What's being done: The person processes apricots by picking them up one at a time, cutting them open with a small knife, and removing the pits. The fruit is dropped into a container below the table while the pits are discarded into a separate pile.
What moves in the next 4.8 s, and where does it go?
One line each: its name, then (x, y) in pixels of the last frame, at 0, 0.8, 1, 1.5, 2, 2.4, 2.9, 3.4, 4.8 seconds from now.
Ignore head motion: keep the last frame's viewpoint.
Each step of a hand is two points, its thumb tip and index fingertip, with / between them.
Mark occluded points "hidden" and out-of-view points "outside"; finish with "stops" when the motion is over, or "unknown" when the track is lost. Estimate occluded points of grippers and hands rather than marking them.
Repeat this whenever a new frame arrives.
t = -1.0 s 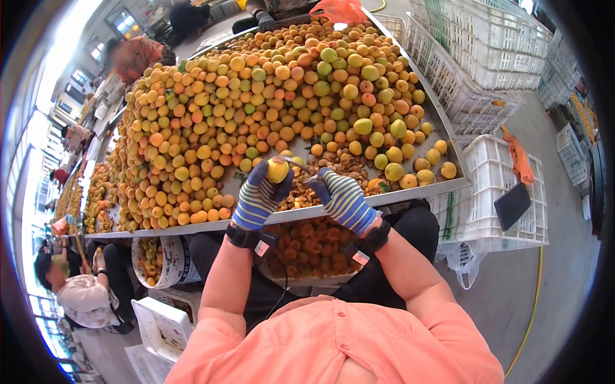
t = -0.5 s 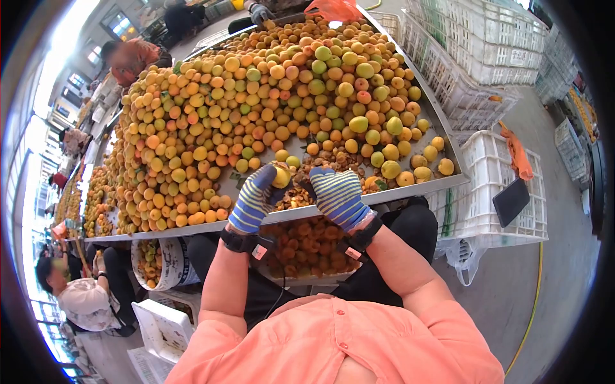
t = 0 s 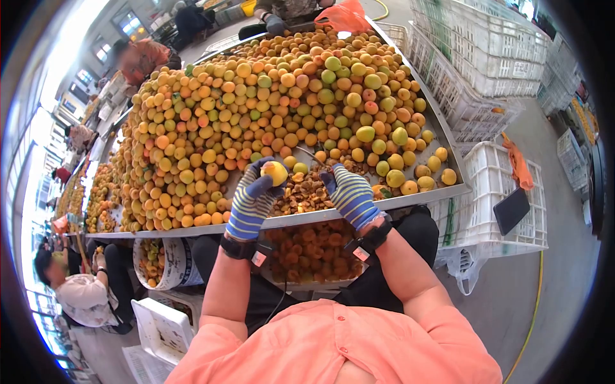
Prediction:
small curved knife with red handle: (317, 160) (321, 161) (313, 170) (317, 168) (333, 156) (325, 160) (295, 174) (323, 158) (331, 161)
yellow apricot: (275, 174) (288, 194) (282, 195) (314, 189) (320, 180) (313, 182) (292, 192) (308, 184) (319, 174)
left hand: (267, 176)/(271, 159) (283, 179)/(288, 178) (278, 177)/(280, 176) (287, 172)/(300, 166) (225, 191)/(227, 192) (126, 242)/(125, 245) (164, 208)/(173, 205) (295, 184)/(307, 171) (322, 180)/(320, 161)
right hand: (323, 174)/(334, 175) (325, 179)/(333, 180) (318, 185)/(325, 189) (309, 203)/(317, 185) (317, 191)/(323, 176) (311, 190)/(316, 179) (289, 205)/(296, 187) (318, 180)/(318, 174) (334, 175)/(331, 190)

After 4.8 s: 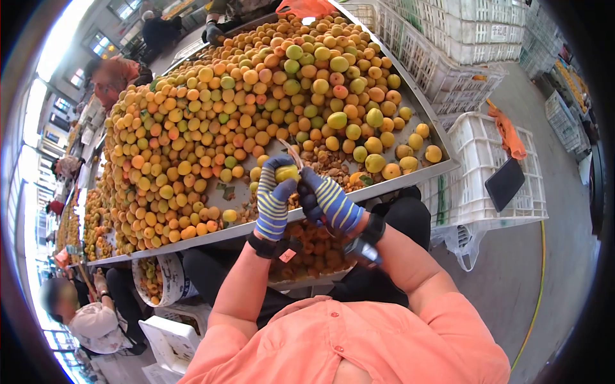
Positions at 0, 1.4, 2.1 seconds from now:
small curved knife with red handle: (297, 158) (296, 173) (291, 179)
left hand: (289, 180)/(286, 160) (282, 166)/(283, 148) (258, 165)/(287, 163)
right hand: (302, 173)/(301, 189) (301, 186)/(311, 180) (298, 188)/(303, 175)

